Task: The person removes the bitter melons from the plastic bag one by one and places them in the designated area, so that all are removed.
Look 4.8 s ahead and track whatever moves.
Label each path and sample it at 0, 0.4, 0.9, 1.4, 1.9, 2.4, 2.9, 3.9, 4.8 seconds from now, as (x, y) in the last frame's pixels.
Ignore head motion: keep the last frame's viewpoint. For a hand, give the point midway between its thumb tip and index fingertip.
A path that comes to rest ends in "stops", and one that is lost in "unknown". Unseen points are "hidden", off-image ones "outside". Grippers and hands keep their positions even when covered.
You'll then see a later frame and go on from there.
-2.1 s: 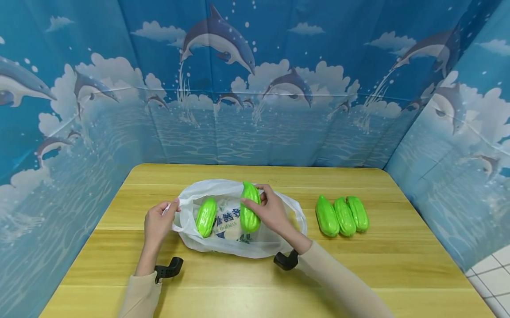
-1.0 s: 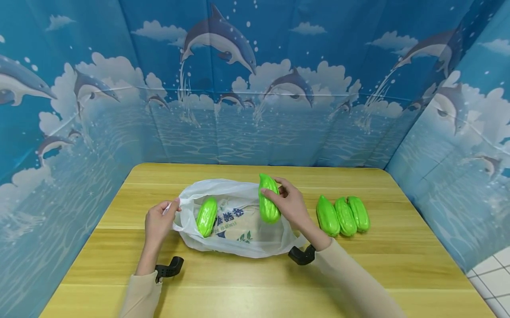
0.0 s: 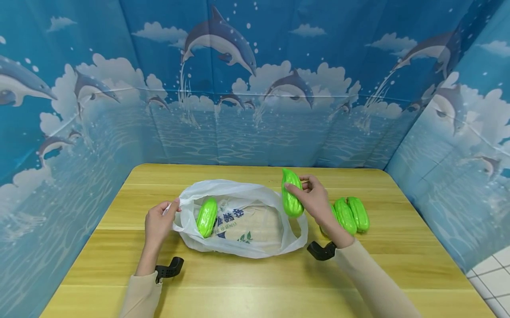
green bitter melon: (292, 193) (303, 189) (315, 189) (323, 188) (329, 188) (338, 189) (344, 189) (363, 192) (374, 200)
right hand: (300, 181) (311, 178) (322, 176) (331, 175) (337, 176) (347, 178) (354, 178) (372, 184) (385, 192)

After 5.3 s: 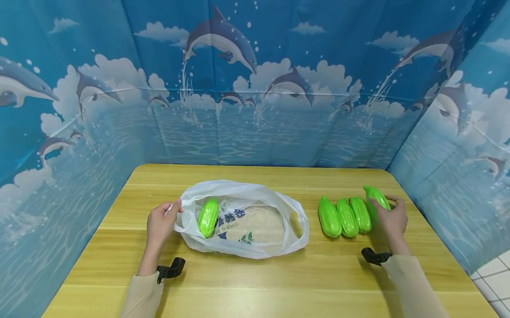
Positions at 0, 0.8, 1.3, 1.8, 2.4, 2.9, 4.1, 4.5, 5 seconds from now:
right hand: (389, 197) (388, 199) (389, 202) (387, 203) (386, 203) (387, 203) (385, 189) (372, 184) (356, 178)

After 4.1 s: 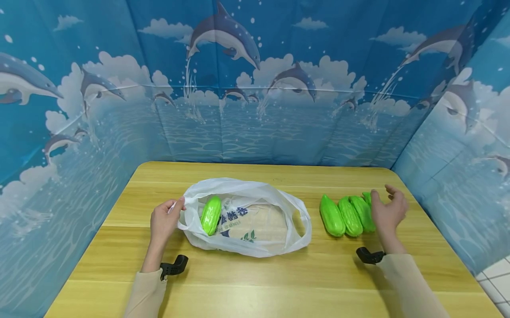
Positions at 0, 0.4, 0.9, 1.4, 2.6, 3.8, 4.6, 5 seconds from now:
right hand: (389, 188) (376, 183) (360, 177) (343, 179) (289, 183) (245, 190) (225, 201) (221, 201)

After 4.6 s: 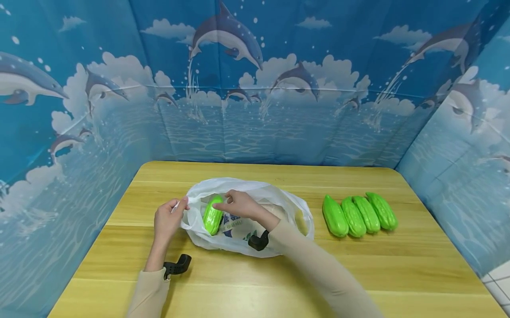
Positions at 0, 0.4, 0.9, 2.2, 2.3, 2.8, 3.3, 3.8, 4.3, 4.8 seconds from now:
green bitter melon: (214, 216) (214, 216) (213, 216) (216, 216) (218, 216) (222, 217) (223, 217) (228, 214) (237, 209) (249, 203)
right hand: (227, 201) (224, 201) (219, 206) (225, 203) (226, 203) (228, 206) (231, 207) (237, 203) (246, 197) (257, 190)

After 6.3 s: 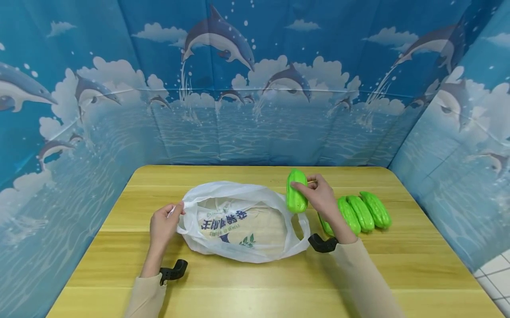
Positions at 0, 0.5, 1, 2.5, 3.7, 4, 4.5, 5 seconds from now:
green bitter melon: (297, 192) (326, 193) (346, 195) (382, 189) (390, 197) (391, 198) (390, 200) (388, 202)
right hand: (307, 181) (335, 183) (355, 183) (391, 183) (400, 191) (402, 192) (401, 194) (400, 196)

